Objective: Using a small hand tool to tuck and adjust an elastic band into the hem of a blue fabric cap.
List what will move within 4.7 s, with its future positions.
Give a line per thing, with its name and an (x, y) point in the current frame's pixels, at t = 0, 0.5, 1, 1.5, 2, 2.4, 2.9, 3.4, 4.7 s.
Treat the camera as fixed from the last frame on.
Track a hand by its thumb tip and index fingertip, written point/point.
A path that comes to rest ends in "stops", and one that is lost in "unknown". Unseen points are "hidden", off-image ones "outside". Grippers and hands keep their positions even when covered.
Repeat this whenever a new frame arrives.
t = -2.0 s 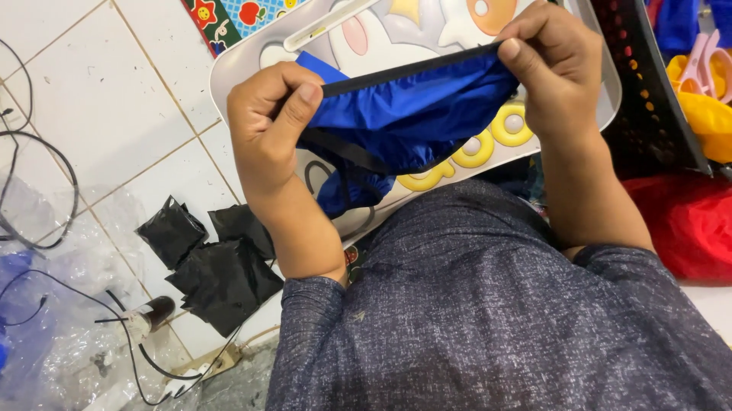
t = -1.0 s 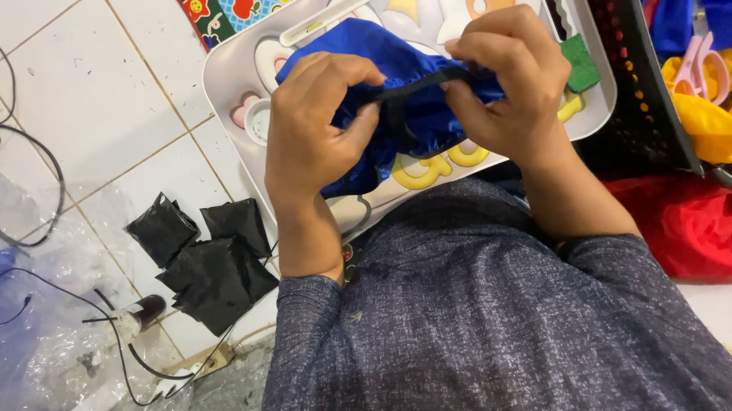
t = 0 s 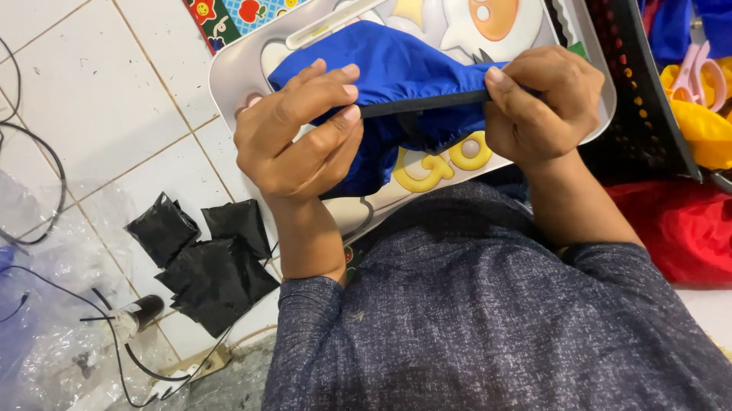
blue fabric cap with black elastic hem: (389, 91) (399, 88) (406, 134) (415, 144) (417, 152) (415, 140) (411, 139) (410, 130) (403, 66)
left hand: (349, 92)/(346, 123) (409, 97)/(422, 91) (409, 97)/(408, 100) (416, 120)/(410, 133) (420, 121)/(413, 132) (408, 99)/(415, 110) (420, 112)/(406, 112) (405, 101)/(405, 94) (414, 78)/(420, 91)
right hand: (499, 67)/(497, 82) (473, 75)/(457, 63) (444, 91)/(445, 90) (445, 75)/(446, 84) (422, 93)/(429, 102) (456, 91)/(444, 76) (428, 104)/(440, 102) (428, 96)/(438, 70) (454, 67)/(459, 69)

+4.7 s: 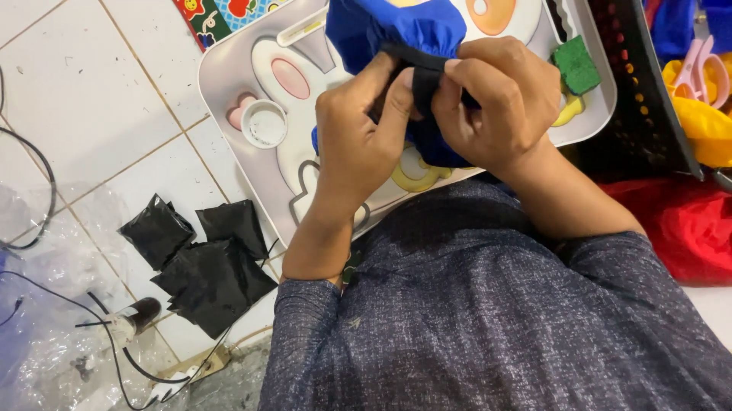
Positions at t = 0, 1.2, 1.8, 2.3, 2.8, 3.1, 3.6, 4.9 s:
blue fabric cap with black elastic hem: (400, 63) (357, 57) (349, 49) (361, 41) (352, 26) (354, 30) (369, 69) (391, 81)
left hand: (411, 76)/(418, 89) (355, 55)/(352, 77) (303, 59)/(272, 8) (238, 44)/(238, 43) (237, 39)/outside (139, 71)/(111, 34) (321, 116)/(256, 10) (374, 87)/(366, 102)
right hand: (454, 64)/(459, 66) (435, 77)/(431, 85) (451, 62)/(464, 74) (486, 39)/(488, 53) (510, 50)/(510, 67) (553, 25)/(560, 42) (444, 55)/(453, 58) (454, 88)/(460, 98)

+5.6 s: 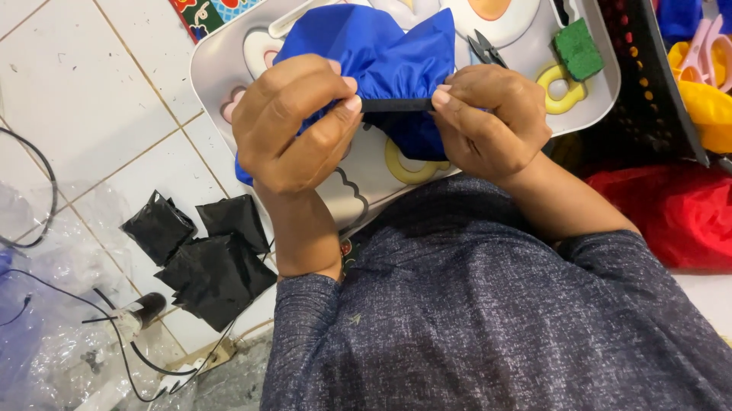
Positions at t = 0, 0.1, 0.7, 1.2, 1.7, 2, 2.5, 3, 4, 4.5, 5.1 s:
blue fabric cap with black elastic hem: (377, 74) (376, 75) (373, 77) (371, 80) (369, 79) (373, 79) (380, 79) (386, 76) (385, 75) (390, 79) (395, 93)
left hand: (355, 89)/(351, 105) (357, 91)/(350, 105) (421, 117)/(415, 67) (426, 95)/(408, 92) (428, 100)/(401, 99) (423, 109)/(408, 105) (433, 104)/(408, 103) (424, 118)/(409, 105) (404, 100)/(412, 116) (403, 98)/(398, 112) (350, 53)/(360, 56)
right hand: (442, 89)/(442, 95) (441, 91)/(439, 96) (446, 93)/(445, 101) (430, 93)/(438, 87) (436, 80)/(429, 81) (427, 92)/(425, 86) (448, 86)/(449, 82) (466, 89)/(467, 81) (436, 97)/(447, 98) (433, 101)/(444, 99) (443, 71)/(434, 76)

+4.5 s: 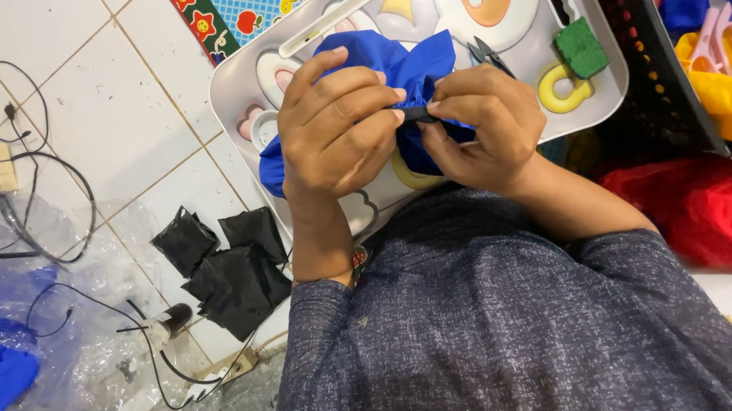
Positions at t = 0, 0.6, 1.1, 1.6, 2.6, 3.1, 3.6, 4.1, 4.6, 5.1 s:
blue fabric cap with black elastic hem: (383, 91) (392, 104) (387, 119) (380, 127) (354, 99) (337, 100) (365, 98) (385, 104) (385, 100) (376, 96)
left hand: (394, 108)/(392, 122) (344, 70)/(356, 72) (333, 91)/(336, 106) (368, 94)/(359, 97) (266, 114)/(276, 146) (331, 125)/(329, 141) (301, 101)/(310, 125) (307, 94)/(323, 98) (331, 95)/(345, 92) (353, 99)/(368, 103)
right hand: (427, 109)/(437, 107) (437, 81)/(429, 85) (438, 73)/(433, 82) (409, 108)/(421, 65) (462, 49)/(458, 76) (386, 114)/(387, 104) (469, 74)/(467, 91) (453, 55)/(457, 62) (466, 46)/(461, 49) (404, 80)/(408, 81)

